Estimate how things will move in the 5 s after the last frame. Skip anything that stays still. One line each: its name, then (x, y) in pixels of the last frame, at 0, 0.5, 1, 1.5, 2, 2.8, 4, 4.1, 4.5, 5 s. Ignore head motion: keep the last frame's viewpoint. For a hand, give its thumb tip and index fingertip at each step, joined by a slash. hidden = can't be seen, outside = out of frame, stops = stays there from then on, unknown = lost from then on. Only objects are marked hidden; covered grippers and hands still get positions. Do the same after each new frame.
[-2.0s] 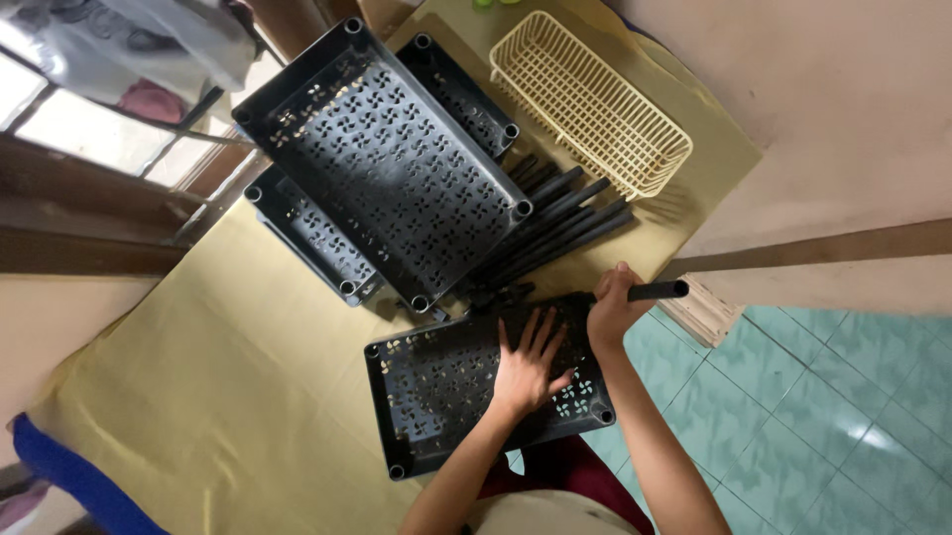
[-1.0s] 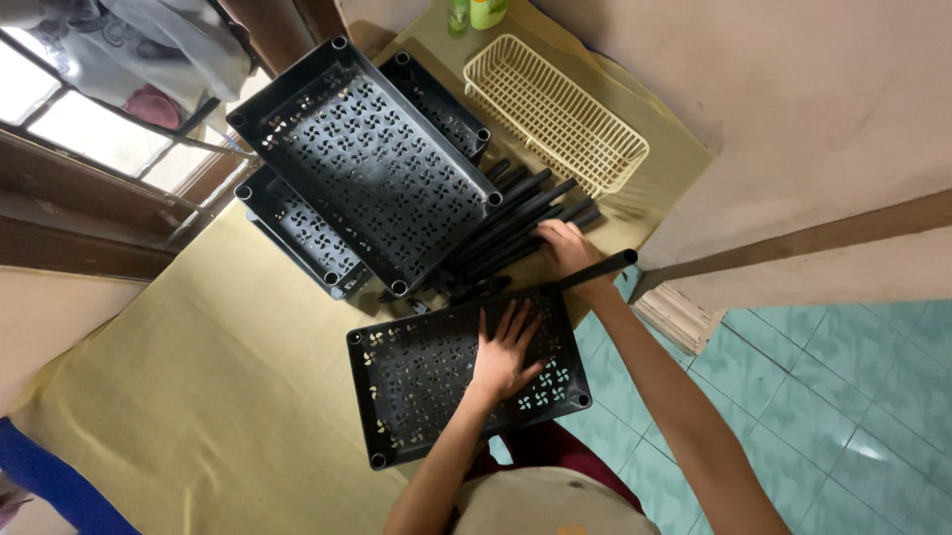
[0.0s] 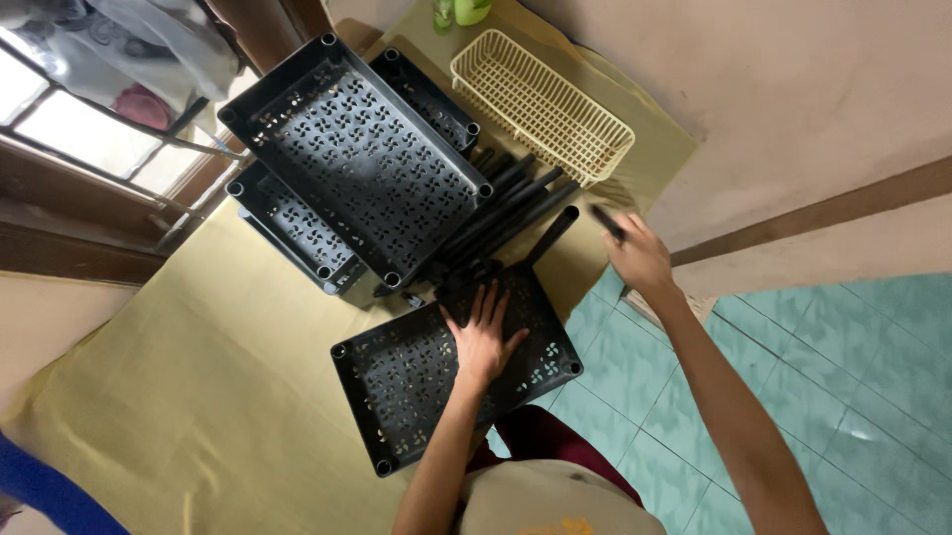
black plastic tube: (620, 235) (691, 344) (663, 380) (657, 359) (650, 373) (632, 395) (631, 388) (627, 378) (631, 378) (631, 372)
left hand: (526, 332)/(503, 292) (541, 351)/(535, 306) (557, 361)/(542, 312) (558, 359)/(541, 311) stops
right hand: (607, 235)/(613, 226) (662, 345)/(674, 337) (645, 358)/(652, 389) (634, 341)/(648, 371) (631, 351)/(641, 380) (612, 369)/(617, 394) (658, 364)/(657, 399) (628, 360)/(642, 393) (626, 359)/(641, 390) (632, 403)/(642, 401)

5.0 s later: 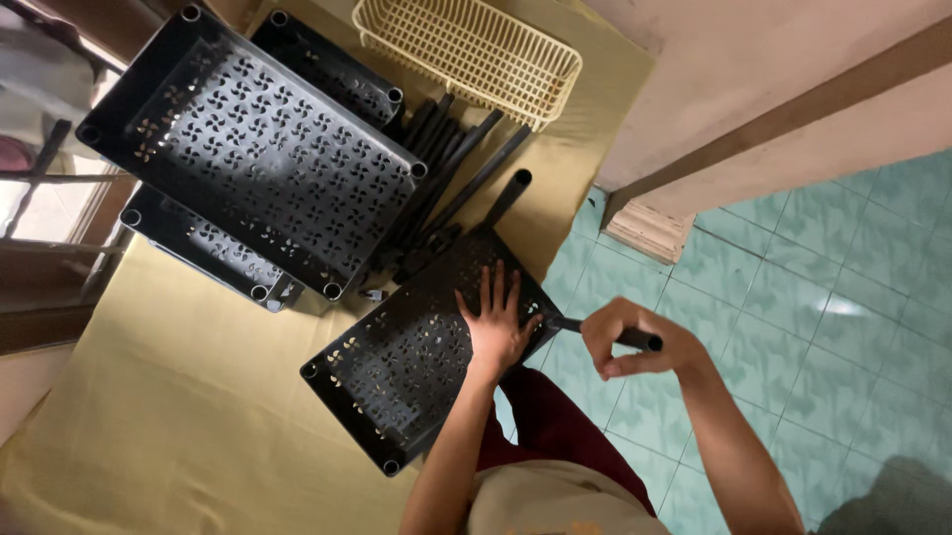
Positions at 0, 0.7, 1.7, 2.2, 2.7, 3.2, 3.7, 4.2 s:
black perforated plastic tray: (430, 349) (429, 351) (434, 348) (434, 353) (442, 343) (444, 344) (444, 349) (452, 341)
black plastic tube: (610, 333) (604, 342) (608, 320) (606, 331) (616, 342) (609, 358) stops
black plastic tube: (479, 178) (479, 178) (480, 182) (522, 183) (700, 175) (370, 321) (316, 357) (290, 368)
left hand: (541, 318)/(515, 273) (539, 317)/(514, 274) (494, 301)/(487, 279) (363, 355)/(339, 341) (341, 379)/(311, 355) (345, 381)/(312, 354) (342, 388)/(311, 357) (347, 380)/(320, 357)
right hand: (612, 373)/(624, 366) (628, 315)/(632, 356) (494, 202)/(477, 182) (529, 201)/(529, 187) (660, 227)/(673, 216) (326, 365)/(317, 348) (278, 392)/(275, 381) (246, 404)/(251, 380)

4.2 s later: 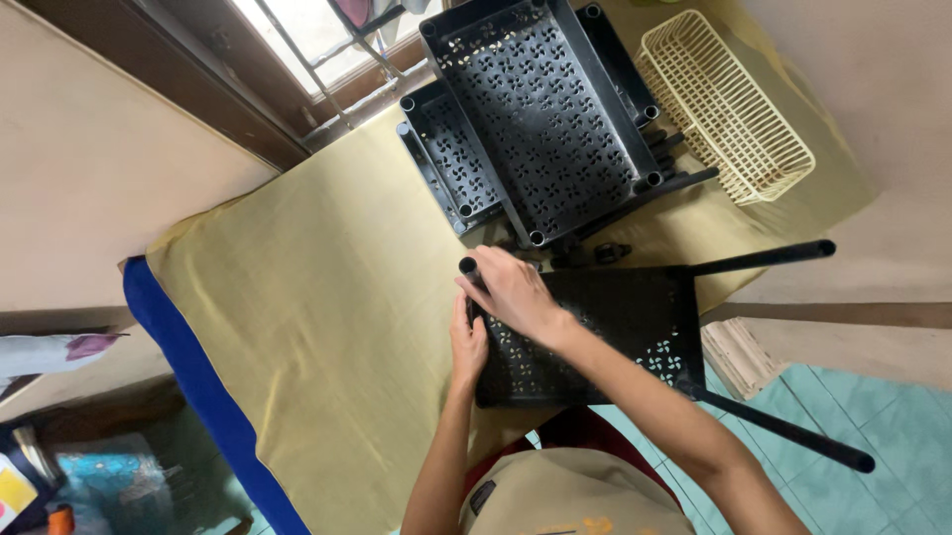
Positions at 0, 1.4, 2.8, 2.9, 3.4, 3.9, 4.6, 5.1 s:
black plastic tube: (472, 278) (480, 251) stops
black plastic tube: hidden hidden (636, 396) (592, 405) (518, 455) (510, 465) (475, 467) (479, 456)
left hand: (476, 317)/(465, 286) (479, 308)/(468, 282) (483, 359)/(468, 327) (484, 401)/(453, 346) (480, 432)/(457, 382) (474, 424)/(474, 394) (472, 417)/(475, 391) (467, 413)/(473, 407)
right hand: (455, 283)/(469, 267) (552, 282)/(556, 266) (617, 389)/(616, 359) (601, 402)/(600, 368) (530, 446)/(525, 429) (520, 456)/(515, 441) (481, 462)/(477, 439) (440, 471)/(480, 462)

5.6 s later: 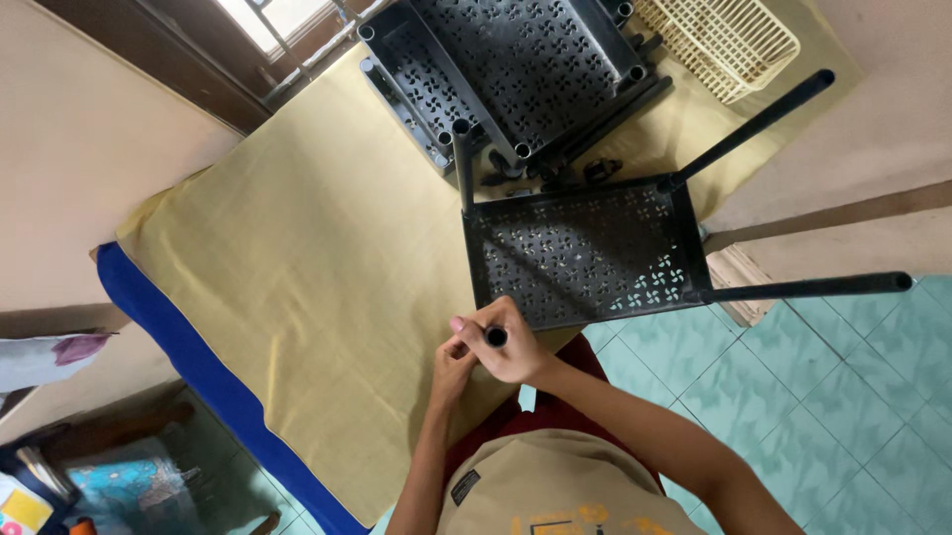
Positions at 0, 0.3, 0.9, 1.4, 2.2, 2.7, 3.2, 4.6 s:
black perforated plastic tray: (586, 254) (590, 253) (586, 253) (586, 252) (612, 245) (612, 245) (612, 245) hidden
black perforated plastic tray: (525, 52) (525, 52) (525, 52) (525, 52) (535, 8) (575, 8) (672, 11) (737, 253)
black plastic tube: (492, 334) (493, 333) (501, 330) (486, 339) (541, 324) (541, 324) (541, 324) hidden
left hand: (481, 341)/(485, 329) (480, 343)/(483, 335) (482, 336)/(486, 325) (469, 339)/(477, 342) (462, 227)/(459, 204) (433, 149)/(419, 116) (401, 45)/(422, 19) (492, 360)/(474, 289)
right hand: (454, 318)/(483, 343) (454, 323)/(481, 346) (465, 321)/(494, 339) (452, 331)/(478, 346) (577, 126)/(592, 127) (656, 116)/(652, 105) (856, 133)/(828, 126) (930, 241)/(891, 203)

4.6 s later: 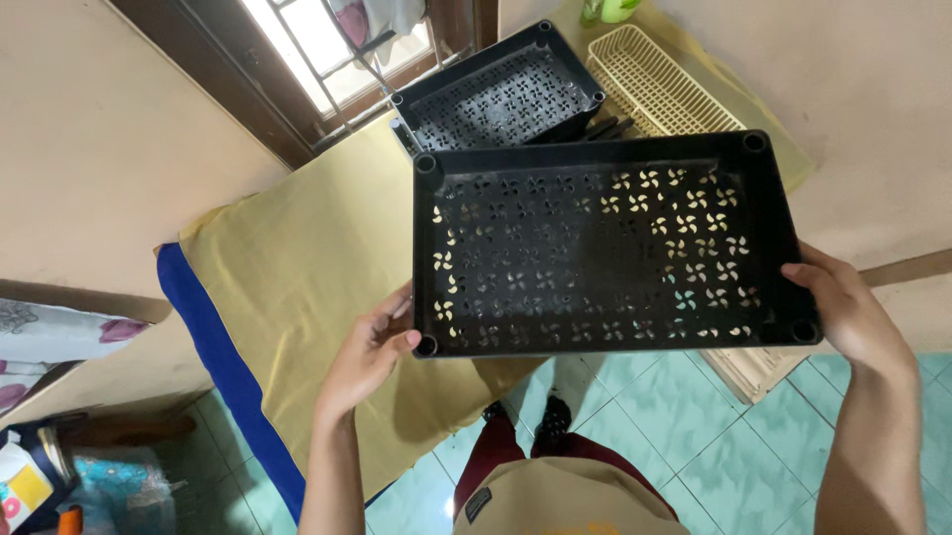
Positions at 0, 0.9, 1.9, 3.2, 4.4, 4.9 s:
black perforated plastic tray: (607, 247) (613, 251) (607, 254) (605, 247) (600, 262) (615, 272)
left hand: (423, 332)/(420, 280) (429, 352)/(425, 288) (436, 377)/(426, 320) (431, 376)/(428, 321) (416, 362)/(423, 317) (441, 375)/(419, 311)
right hand: (795, 268)/(769, 241) (797, 265)/(776, 247) (795, 248)/(772, 232) (793, 241)/(771, 231) (798, 325)/(766, 300) (810, 342)/(773, 307)

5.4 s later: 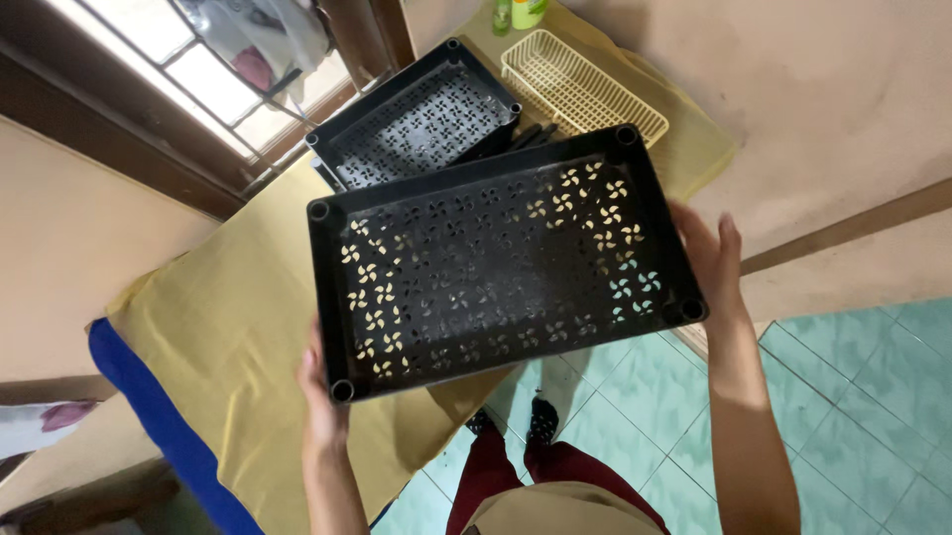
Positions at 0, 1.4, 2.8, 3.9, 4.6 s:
black perforated plastic tray: (501, 266) (510, 273) (502, 259) (568, 291) (758, 301)
left hand: (304, 354)/(323, 317) (320, 235)/(368, 240) (319, 198)/(354, 200) (363, 306)/(380, 272) (596, 324)/(574, 247)
right hand: (728, 222)/(662, 209) (641, 148)/(610, 161) (621, 120)/(587, 125) (775, 301)/(758, 269) outside/(931, 299)

